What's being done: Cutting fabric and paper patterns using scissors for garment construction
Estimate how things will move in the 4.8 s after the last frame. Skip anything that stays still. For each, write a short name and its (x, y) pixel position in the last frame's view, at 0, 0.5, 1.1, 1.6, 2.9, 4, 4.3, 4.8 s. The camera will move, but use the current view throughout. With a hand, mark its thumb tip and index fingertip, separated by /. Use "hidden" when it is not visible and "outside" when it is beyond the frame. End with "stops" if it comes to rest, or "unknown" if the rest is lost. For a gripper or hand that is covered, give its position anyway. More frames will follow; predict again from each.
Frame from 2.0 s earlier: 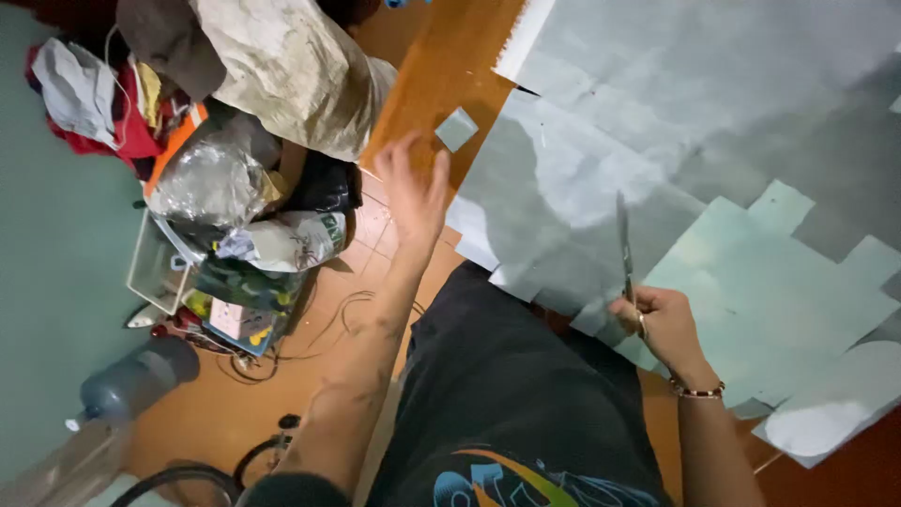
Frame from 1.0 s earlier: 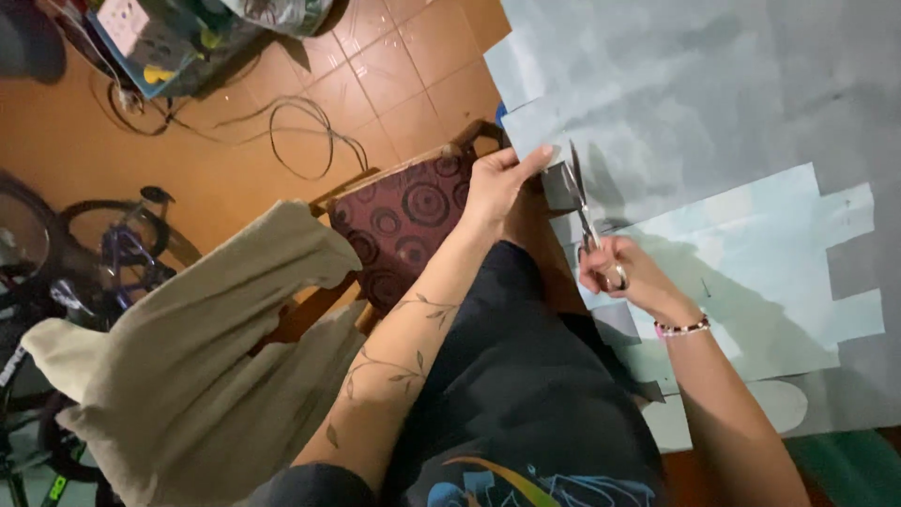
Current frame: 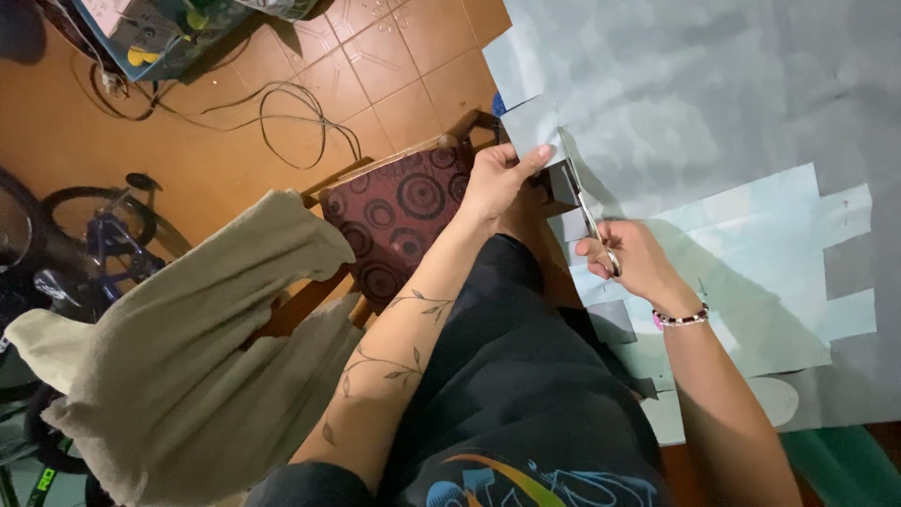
metal scissors: (587, 214) (585, 211) (577, 190) (578, 193) (564, 161) (564, 159) (647, 205) (646, 294)
large gray fabric sheet: (718, 120) (718, 120) (718, 116) (717, 114) (716, 115) (742, 107) stops
left hand: (553, 144)/(551, 152) (553, 142)/(549, 151) (554, 139)/(552, 150) (540, 118)/(534, 117) (530, 109)/(529, 113) (516, 122)/(510, 120) (542, 33)/(533, 18) (550, 111)/(474, 81)
right hand: (567, 243)/(598, 264) (565, 248)/(603, 269) (555, 227)/(595, 251) (558, 233)/(598, 256) (548, 197)/(583, 225) (556, 191)/(590, 219) (652, 246)/(625, 261) (622, 333)/(633, 337)

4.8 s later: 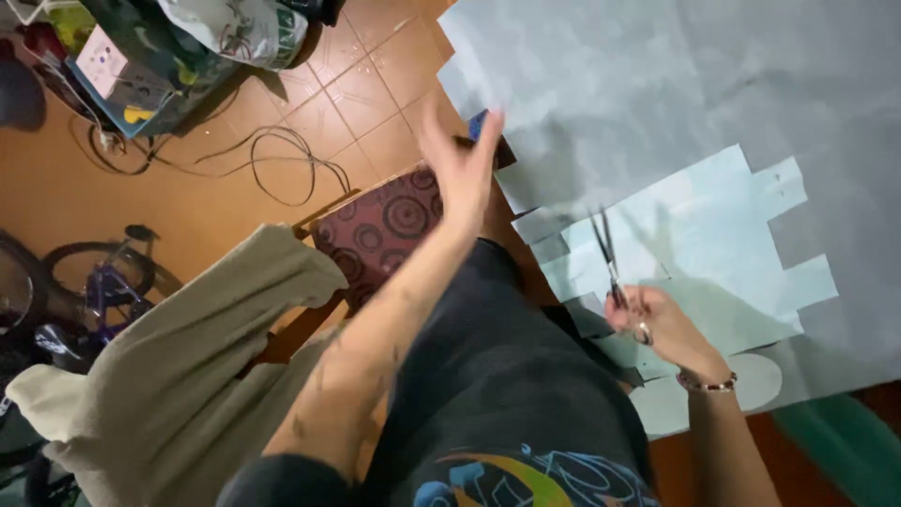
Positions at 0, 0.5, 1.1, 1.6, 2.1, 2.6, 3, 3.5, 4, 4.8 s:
metal scissors: (615, 277) (585, 286) (581, 266) (579, 263) (580, 263) (574, 249) (570, 241) (570, 241) (636, 236) (667, 263)
large gray fabric sheet: (690, 106) (667, 117) (663, 124) (660, 128) (660, 132) (662, 134) (661, 134) (662, 133) (738, 100) (738, 100)
narrow gray fabric scrap: hidden hidden hidden hidden hidden (536, 224) (535, 223) (536, 222) outside outside
left hand: (496, 112)/(430, 94) (552, 220)/(543, 221) (556, 222)/(550, 223) (552, 224)/(547, 226) (556, 220)/(552, 226) (556, 227)/(554, 230) (559, 225)/(555, 230) (557, 224)/(552, 230) (556, 4)/(503, 41) (602, 190)/(600, 187)
right hand: (597, 317)/(609, 320) (581, 332)/(609, 332) (566, 300)/(593, 307) (563, 301)/(597, 311) (564, 304)/(600, 316) (566, 288)/(598, 301) (563, 281)/(596, 294) (557, 279)/(599, 295) (614, 268)/(622, 285) (627, 269)/(621, 296)

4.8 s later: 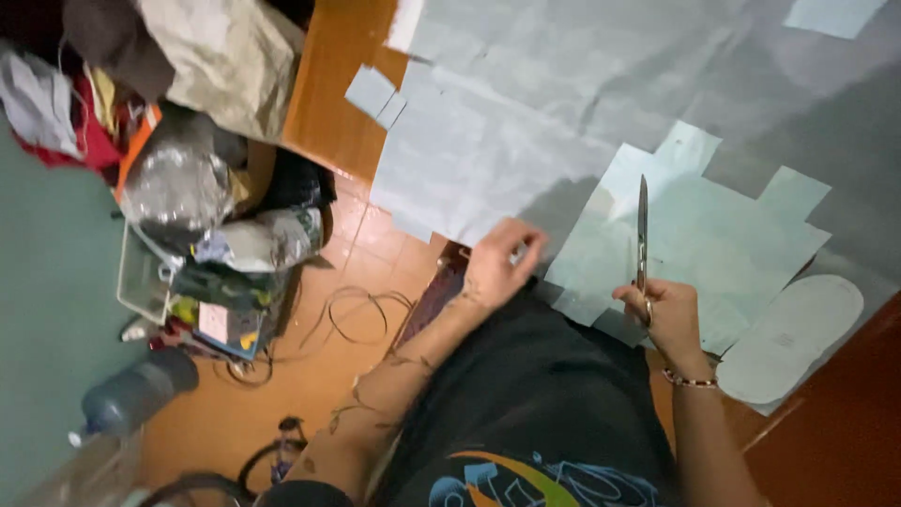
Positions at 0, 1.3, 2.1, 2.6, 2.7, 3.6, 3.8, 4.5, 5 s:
metal scissors: (642, 261) (694, 219) (700, 181) (704, 192) (703, 190) (705, 186) (703, 186) (683, 175) (669, 168)
large gray fabric sheet: (648, 99) (684, 91) (599, 69) (580, 104) stops
left hand: (545, 243)/(543, 241) (524, 232)/(523, 231) (546, 242)/(543, 250) (594, 167)/(555, 138) stops
right hand: (612, 284)/(624, 307) (701, 243)/(724, 266) (744, 197)/(766, 194) (725, 237)/(760, 203) (725, 232)/(758, 198) (735, 224)/(761, 203) (732, 222)/(761, 192) (713, 196)/(738, 178) (703, 213)/(721, 191)

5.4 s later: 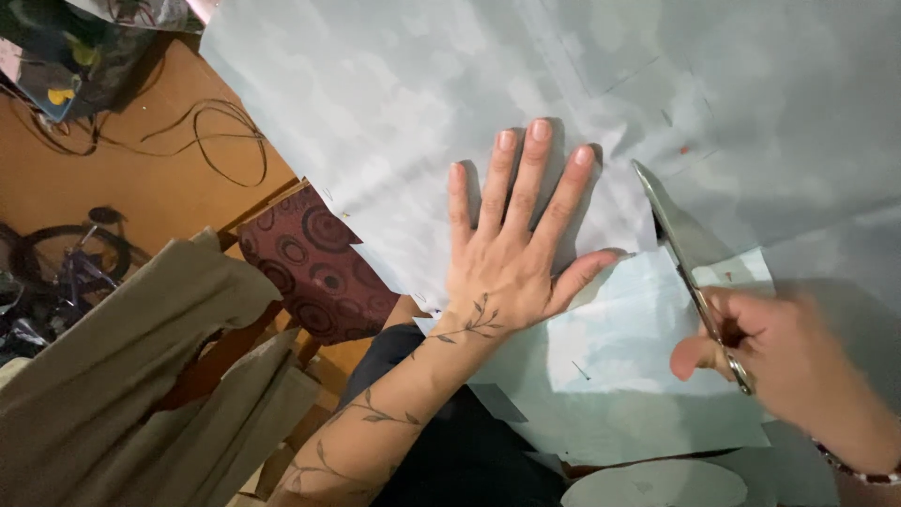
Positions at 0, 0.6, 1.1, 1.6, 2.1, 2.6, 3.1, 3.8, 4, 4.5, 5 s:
metal scissors: (690, 279) (694, 282) (700, 300) (683, 394) (499, 348) (433, 288) (336, 5) outside (306, 13) (522, 246) (513, 210)
large gray fabric sheet: (648, 120) (648, 120) (648, 120) (648, 120) (648, 120) (813, 118) (685, 84) (666, 82) (667, 68) (651, 53) (651, 53)
left hand: (622, 262)/(585, 154) (619, 263)/(585, 154) (623, 267)/(588, 159) (552, 227)/(546, 147) outside outside outside outside outside outside outside
right hand: (710, 343)/(745, 351) (716, 343)/(752, 360) (720, 357)/(756, 378) (657, 450)/(672, 467) (447, 379)/(437, 385) (377, 318)/(357, 339) (249, 18)/(252, 60) outside/(253, 34) (187, 10)/(205, 60) (446, 171)/(485, 162) (448, 133)/(453, 149)

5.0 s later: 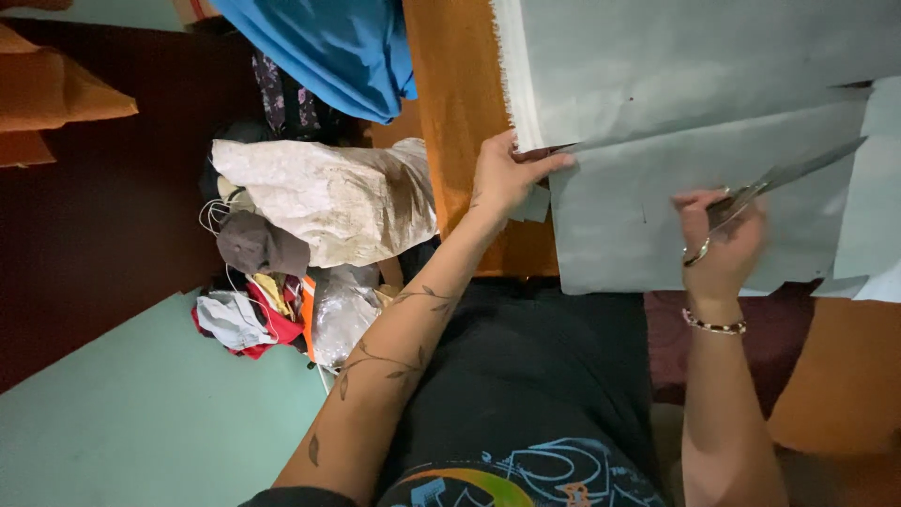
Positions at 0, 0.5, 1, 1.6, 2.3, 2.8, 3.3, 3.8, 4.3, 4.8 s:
metal scissors: (760, 189) (689, 200) (594, 226) (593, 208) (596, 204) (593, 205) (591, 186) (591, 186) (588, 157) (587, 155)
large gray fabric sheet: (718, 92) (718, 92) (716, 100) (717, 101) (720, 108) (715, 108) (711, 104) stops
left hand: (573, 159)/(548, 154) (575, 153)/(559, 156) (584, 129)/(546, 151) (583, 124)/(562, 146) (573, 126)/(566, 136) (576, 127)/(561, 134) (577, 129)/(553, 148) (579, 118)/(558, 140) (577, 130)/(564, 139) (575, 129)/(562, 139)
right hand: (694, 202)/(698, 204) (653, 232)/(646, 250) (579, 268)/(596, 274) (580, 239)/(590, 259) (579, 246)/(585, 257) (571, 243)/(593, 272) (568, 217)/(580, 245) (562, 219)/(580, 249) (560, 189)/(579, 216) (559, 186)/(587, 225)

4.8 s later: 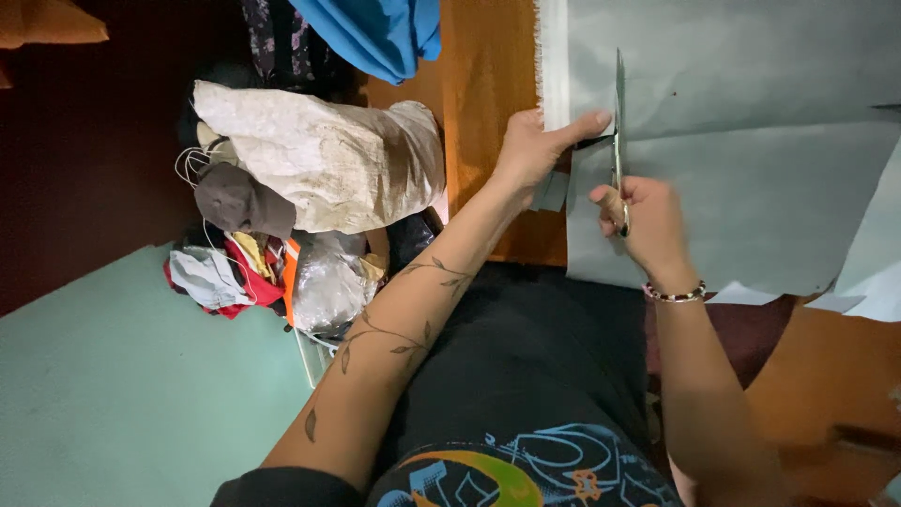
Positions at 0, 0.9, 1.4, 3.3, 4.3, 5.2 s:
metal scissors: (619, 146) (617, 130) (622, 188) outside (839, 452) outside
large gray fabric sheet: (746, 106) (749, 100) (766, 88) (885, 14) (885, 14) outside
left hand: (616, 118)/(596, 126) (614, 117)/(595, 126) (592, 107)/(576, 113) unknown
right hand: (585, 176)/(608, 220) (593, 158)/(600, 194) (607, 229)/(601, 253) (880, 147)/(866, 194) (782, 417)/(716, 417) outside

